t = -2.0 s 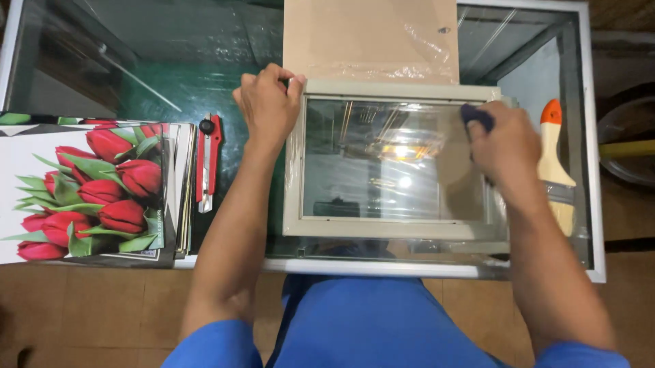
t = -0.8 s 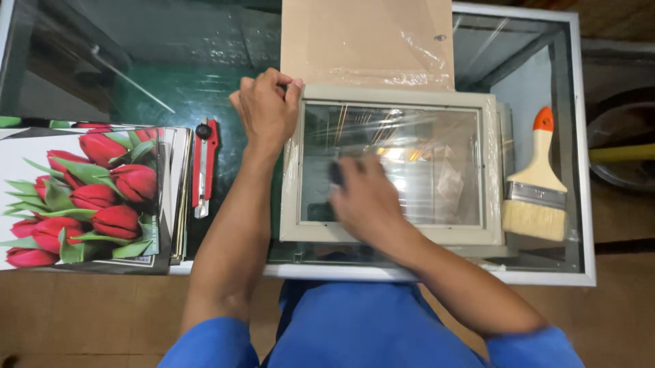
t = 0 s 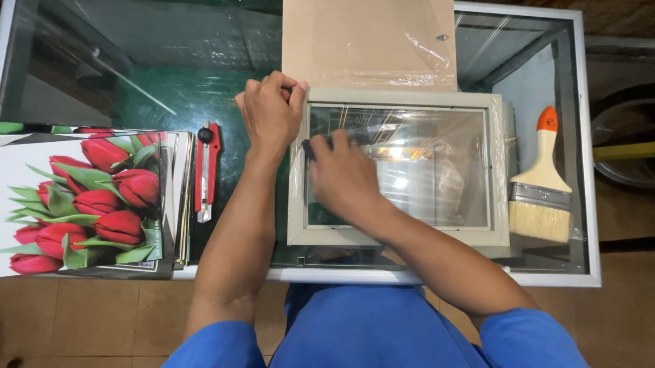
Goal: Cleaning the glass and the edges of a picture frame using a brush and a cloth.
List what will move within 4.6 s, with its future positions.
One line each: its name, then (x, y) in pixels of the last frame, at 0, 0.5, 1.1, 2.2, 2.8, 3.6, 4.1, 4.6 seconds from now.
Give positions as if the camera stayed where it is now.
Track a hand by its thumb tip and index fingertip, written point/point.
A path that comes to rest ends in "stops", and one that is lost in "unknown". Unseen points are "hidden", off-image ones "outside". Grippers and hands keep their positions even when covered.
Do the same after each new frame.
dark blue cloth: (312, 148) (371, 134) (455, 129) (340, 127) (422, 129) (314, 118) (325, 152) (327, 188)
right hand: (321, 164)/(324, 146) (372, 145)/(378, 130) (444, 143)/(452, 129) (348, 144)/(350, 123) (419, 144)/(423, 121) (329, 128)/(317, 120) (335, 161)/(327, 152) (341, 191)/(330, 180)

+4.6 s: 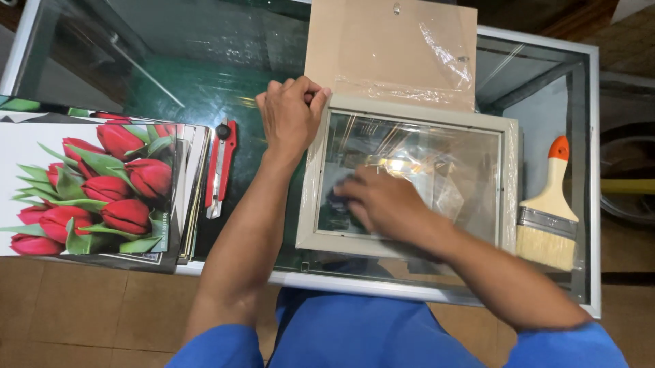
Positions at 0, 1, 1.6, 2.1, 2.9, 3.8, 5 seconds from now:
dark blue cloth: (341, 196) (412, 138) (338, 134) (485, 157) (485, 160) (480, 153) (328, 136)
right hand: (354, 201)/(344, 189) (414, 145)/(416, 134) (345, 150)/(351, 133) (483, 155)/(498, 150) (481, 158)/(492, 150) (472, 159)/(485, 149) (337, 151)/(341, 135)

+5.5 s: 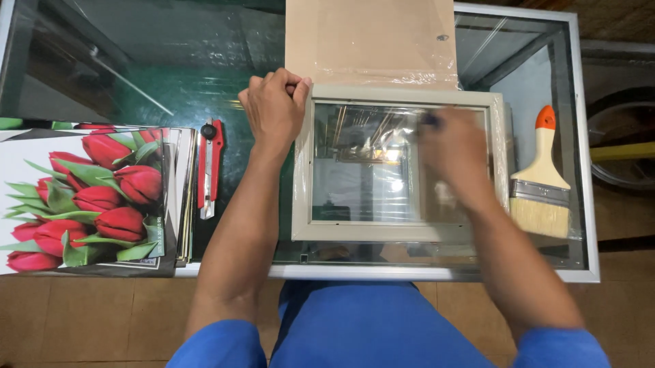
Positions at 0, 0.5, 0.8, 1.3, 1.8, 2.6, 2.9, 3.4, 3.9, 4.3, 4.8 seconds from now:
dark blue cloth: (430, 122) (445, 138) (375, 119) (473, 136) (403, 120) (339, 194) (477, 189) (330, 167) (431, 157) (405, 142) (319, 111)
left hand: (309, 84)/(299, 87) (307, 84)/(297, 87) (307, 84)/(296, 87) (306, 84)/(297, 87) (302, 80)/(294, 87) (311, 88)/(303, 94) (332, 157)/(315, 120) (311, 181)/(304, 148) (315, 180)/(305, 149) (314, 180)/(307, 146) (314, 176)/(306, 143)
right hand: (424, 130)/(432, 124) (444, 142)/(449, 133) (379, 132)/(384, 126) (467, 131)/(480, 125) (406, 122)/(409, 111) (354, 207)/(333, 194) (468, 197)/(470, 175) (329, 187)/(333, 169) (430, 170)/(435, 154) (409, 159)/(409, 141) (328, 125)/(324, 108)

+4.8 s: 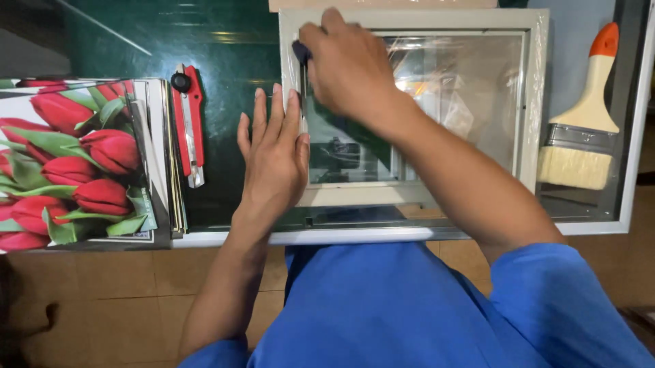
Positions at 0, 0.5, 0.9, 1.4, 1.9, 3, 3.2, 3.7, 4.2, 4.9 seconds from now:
dark blue cloth: (302, 51) (330, 90) (559, 73) (471, 193) outside outside stops
paintbrush with orange-tipped handle: (586, 114) (586, 114) (586, 114) (586, 114) (586, 114) (574, 43) (350, 61) (651, 5) (558, 51) (602, 136)
left hand: (306, 138)/(293, 94) (301, 140)/(291, 94) (299, 141)/(289, 94) (299, 141)/(288, 94) (296, 147)/(287, 99) (304, 150)/(289, 102) (303, 149)/(287, 99) (300, 147)/(283, 97) stops
right hand: (322, 67)/(315, 42) (332, 101)/(323, 80) (524, 60)/(530, 36) (466, 182)/(443, 168) outside (637, 17)/(599, 13) (357, 65)/(355, 30) (602, 24)/outside (543, 54)/(544, 28) (607, 138)/(612, 102)

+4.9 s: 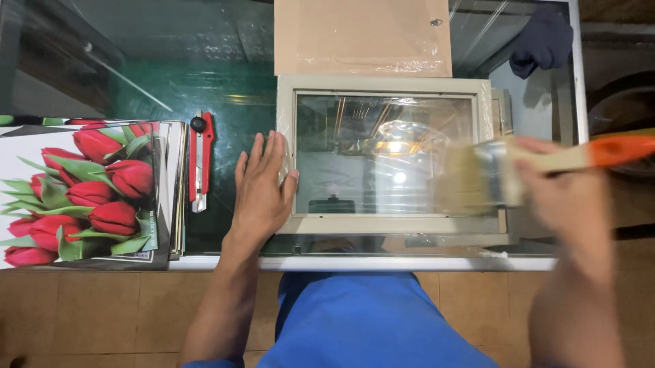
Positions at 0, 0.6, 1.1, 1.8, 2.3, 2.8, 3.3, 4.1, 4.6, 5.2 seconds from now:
paintbrush with orange-tipped handle: (527, 169) (504, 60) (451, 53) (360, 155) (322, 116) (335, 209) (334, 228) (381, 98) (462, 95) (564, 168)
left hand: (290, 175)/(280, 137) (285, 121)/(282, 85) (286, 120)/(282, 80) (288, 118)/(286, 83) (282, 121)/(288, 81) (285, 116)/(287, 83) (291, 114)/(285, 82) (293, 118)/(282, 82) (291, 117)/(281, 81) (111, 118)/(77, 79)
right hand: (522, 165)/(520, 140) (493, 84)/(491, 54) (438, 81)/(429, 51) (372, 167)/(350, 143) (324, 136)/(314, 117) (343, 210)/(324, 200) (344, 227)/(325, 222) (387, 120)/(376, 102) (454, 113)/(450, 97) (583, 147)/(583, 139)

